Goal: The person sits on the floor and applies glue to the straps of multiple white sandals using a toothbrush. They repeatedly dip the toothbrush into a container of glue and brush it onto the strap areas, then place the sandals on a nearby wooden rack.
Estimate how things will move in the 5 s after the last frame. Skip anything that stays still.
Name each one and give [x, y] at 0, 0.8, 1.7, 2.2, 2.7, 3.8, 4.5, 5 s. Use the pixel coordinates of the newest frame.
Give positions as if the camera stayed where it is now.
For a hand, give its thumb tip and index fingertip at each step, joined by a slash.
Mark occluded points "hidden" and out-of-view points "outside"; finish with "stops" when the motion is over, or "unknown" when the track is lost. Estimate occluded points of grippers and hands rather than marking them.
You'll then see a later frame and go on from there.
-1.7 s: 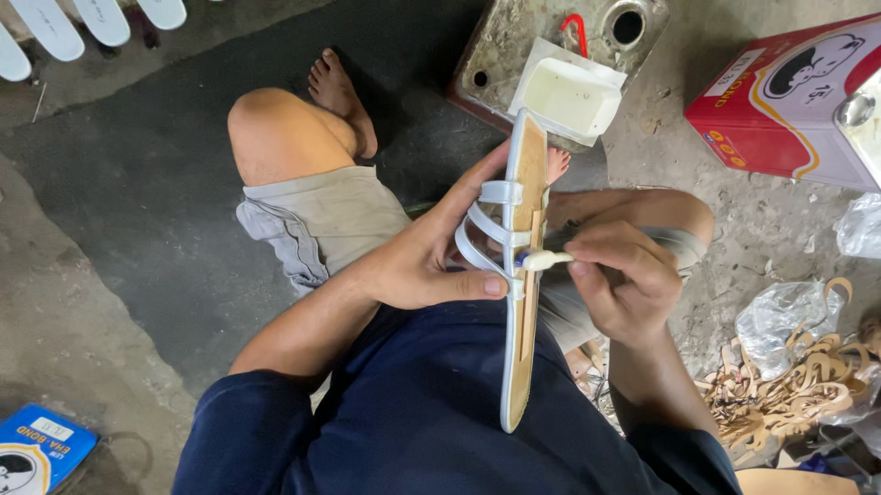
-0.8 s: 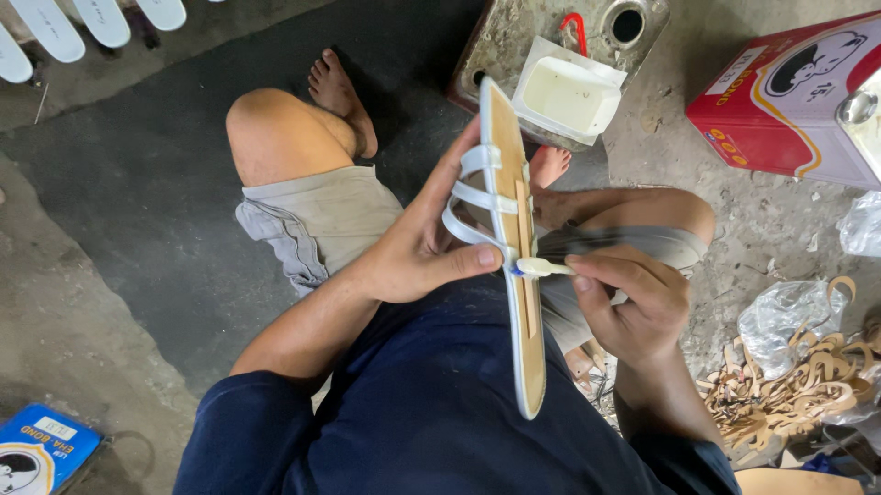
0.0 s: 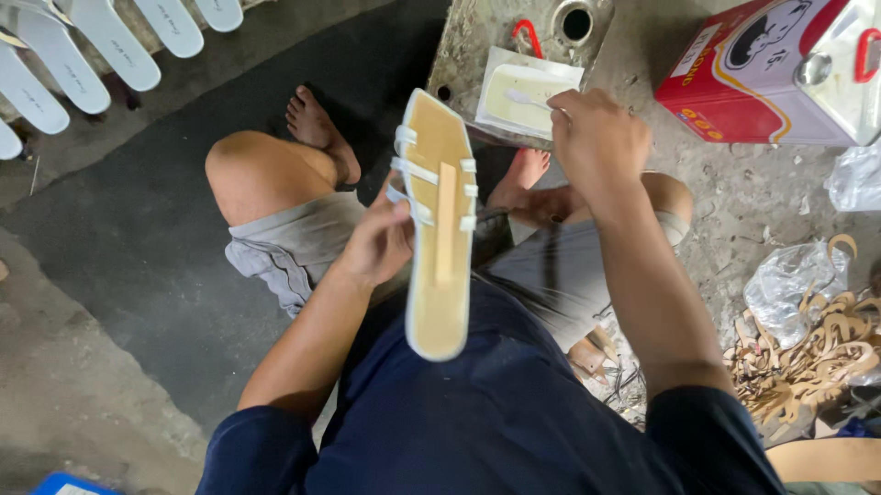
white toothbrush with blue bristles: [548, 106] [504, 222] [489, 258] [534, 278] [572, 114] [507, 219] [512, 265] [532, 227]
white strappy sandal with tan underside: [439, 224] [458, 151] [441, 155] [447, 115] [452, 132] [463, 198] [453, 163] [479, 166]
left hand: [406, 206]/[425, 160] [419, 157]/[424, 90] [393, 140]/[384, 69] [413, 142]/[355, 72] [465, 190]/[420, 118] [467, 208]/[443, 221] [458, 180]/[443, 169] [477, 248]/[461, 164]
right hand: [557, 111]/[556, 104] [515, 222]/[515, 211] [496, 254]/[499, 249] [492, 221]/[523, 222] [575, 140]/[584, 121] [516, 230]/[512, 217] [513, 268]/[515, 255] [536, 233]/[542, 219]

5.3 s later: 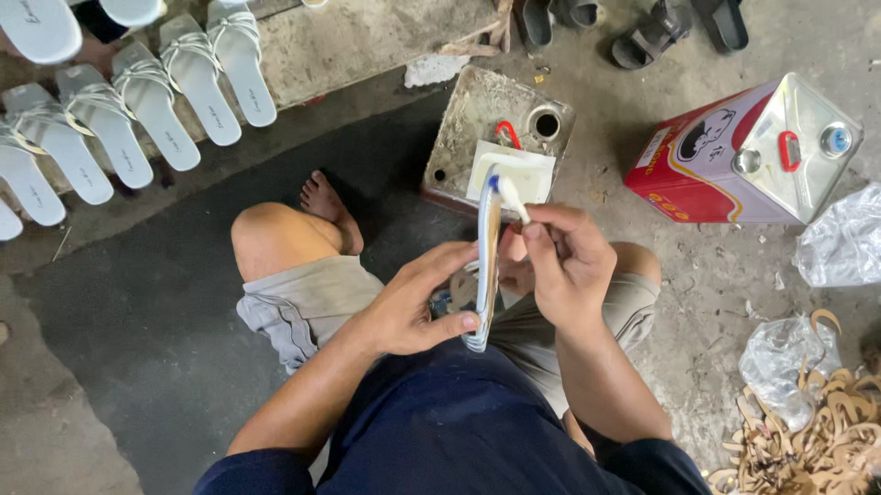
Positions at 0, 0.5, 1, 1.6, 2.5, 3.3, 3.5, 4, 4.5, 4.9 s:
white toothbrush with blue bristles: [526, 220] [523, 241] [515, 263] [515, 262] [555, 181] [512, 265] [514, 262] [519, 266] [517, 289] [513, 282]
white strappy sandal with tan underside: [486, 258] [489, 253] [490, 230] [487, 224] [446, 237] [461, 215] [469, 220] stops
left hand: [477, 323]/[483, 246] [472, 316]/[475, 219] [452, 275]/[464, 194] [444, 250]/[461, 188] [417, 230]/[444, 245] [455, 278]/[457, 262] [462, 284]/[464, 269] [463, 291]/[465, 270] [452, 279]/[457, 262] [449, 281]/[456, 263]
right hand: [533, 229]/[532, 215] [527, 246]/[529, 236] [516, 264]/[520, 257] [522, 262]/[521, 254] [541, 177]/[539, 165] [518, 269]/[517, 257] [516, 263]/[519, 252] [524, 266]/[526, 257] [519, 289]/[523, 283] [516, 282]/[518, 272]

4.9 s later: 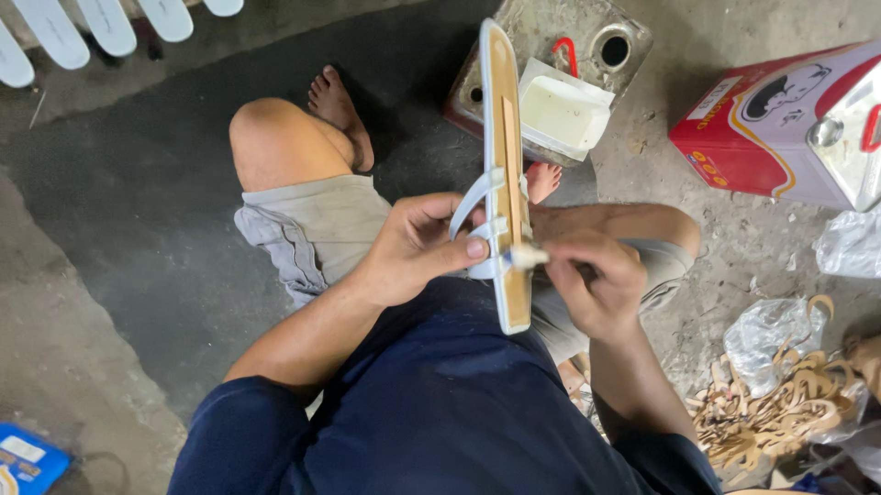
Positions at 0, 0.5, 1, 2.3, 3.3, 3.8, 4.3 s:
white toothbrush with blue bristles: [548, 257] [591, 108] [576, 78] [779, 77] [721, 143] [547, 274] [558, 247]
white strappy sandal with tan underside: [504, 179] [475, 214] [572, 221] outside outside stops
white strappy sandal with tan underside: hidden hidden hidden hidden outside [471, 217] [437, 238]
left hand: [478, 249]/[488, 229] [528, 248]/[527, 192] [507, 180]/[559, 115] outside [350, 33]/[318, 7] [398, 197]/[430, 172] [378, 187]/[419, 188]
right hand: [551, 257]/[555, 246] [569, 185]/[540, 157] [584, 142]/[552, 123] [755, 70]/[734, 87] [679, 135]/[677, 145] [513, 290]/[533, 286] [563, 264]/[573, 249]

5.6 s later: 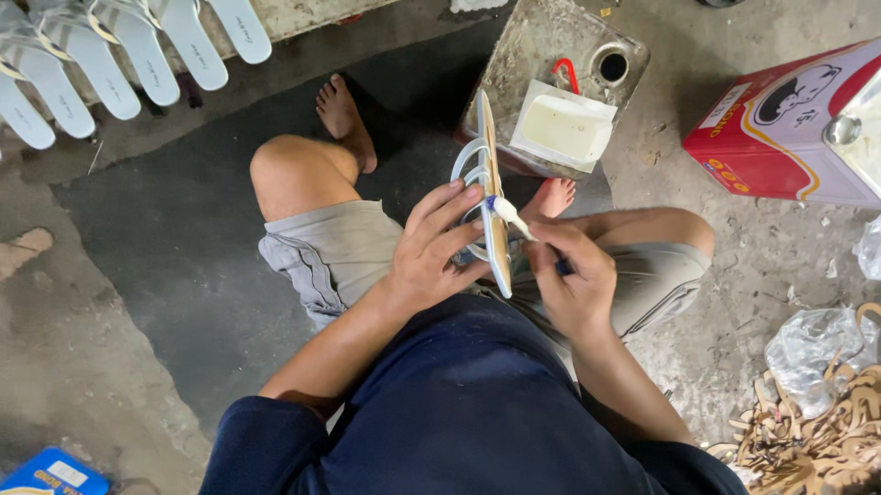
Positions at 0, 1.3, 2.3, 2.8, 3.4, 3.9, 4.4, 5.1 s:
white toothbrush with blue bristles: [527, 234] [532, 268] [533, 267] [540, 254] [536, 253] [536, 221] [534, 230] [538, 250]
white strappy sandal with tan underside: [491, 195] [491, 200] [496, 229] [502, 270] [503, 287] [485, 267] [478, 272] [472, 269]
left hand: [494, 256]/[477, 223] [498, 262]/[480, 224] [505, 291]/[469, 198] [490, 316]/[482, 197] [486, 313]/[496, 196] [455, 244]/[472, 168] [449, 224]/[471, 162] [451, 239]/[471, 158]
right hand: [535, 244]/[535, 230] [536, 268]/[537, 257] [534, 269]/[539, 259] [546, 250]/[548, 246] [545, 247]/[546, 243] [538, 224]/[541, 216] [546, 226]/[545, 221] [549, 241]/[548, 235]

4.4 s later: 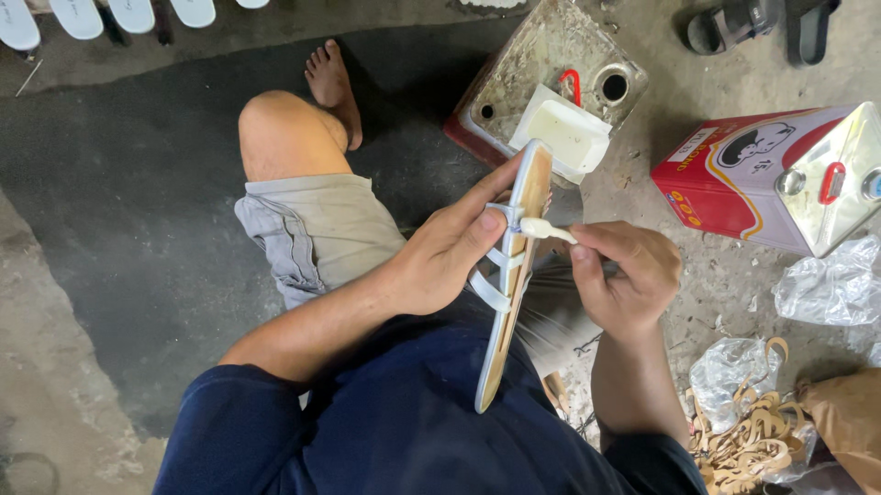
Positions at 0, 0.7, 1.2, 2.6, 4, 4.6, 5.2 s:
white toothbrush with blue bristles: [569, 238] [568, 258] [533, 256] [552, 250] [551, 269] [560, 275] [564, 273]
white strappy sandal with tan underside: [512, 272] [516, 269] [472, 238] [516, 264] [517, 257] [509, 240] [507, 225]
left hand: [496, 218]/[520, 157] [506, 234]/[528, 153] [422, 155]/[470, 142] [492, 213]/[503, 158] [507, 281]/[505, 154] [504, 260]/[483, 139] [500, 252]/[472, 128]
right hand: [581, 235]/[582, 230] [579, 251]/[582, 245] [554, 251]/[553, 242] [553, 249]/[560, 240] [553, 269]/[563, 262] [565, 275]/[571, 268] [564, 270]/[575, 265]

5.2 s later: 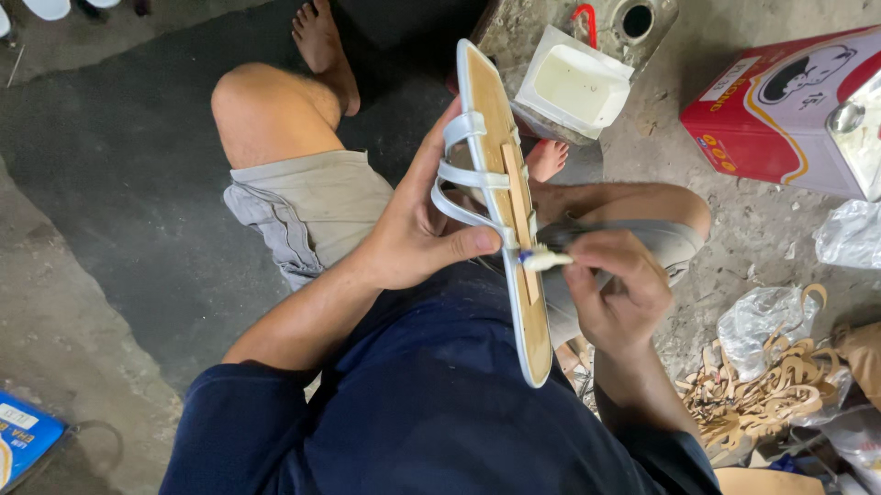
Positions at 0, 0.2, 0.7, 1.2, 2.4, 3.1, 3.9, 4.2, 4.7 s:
white toothbrush with blue bristles: [569, 260] [559, 262] [595, 307] [637, 248] [557, 243] [533, 269] [566, 214] [562, 223] [561, 232]
white strappy sandal with tan underside: [502, 213] [495, 203] [515, 171] [547, 192] [490, 196] [489, 166] [525, 215] [525, 213] [517, 209]
left hand: [495, 243]/[461, 105] [494, 237]/[447, 101] [476, 151]/[440, 82] [511, 223]/[510, 146] [496, 216]/[467, 213] [495, 178]/[479, 168] [515, 286]/[520, 188] [517, 297]/[525, 168] [500, 301]/[512, 146]
right hand: [569, 257]/[580, 252] [560, 260]/[572, 258] [568, 244]/[598, 246] [596, 222]/[613, 214] [563, 255]/[564, 232] [534, 275]/[538, 261] [566, 224]/[573, 209] [562, 229]/[568, 216] [558, 239]/[567, 226]

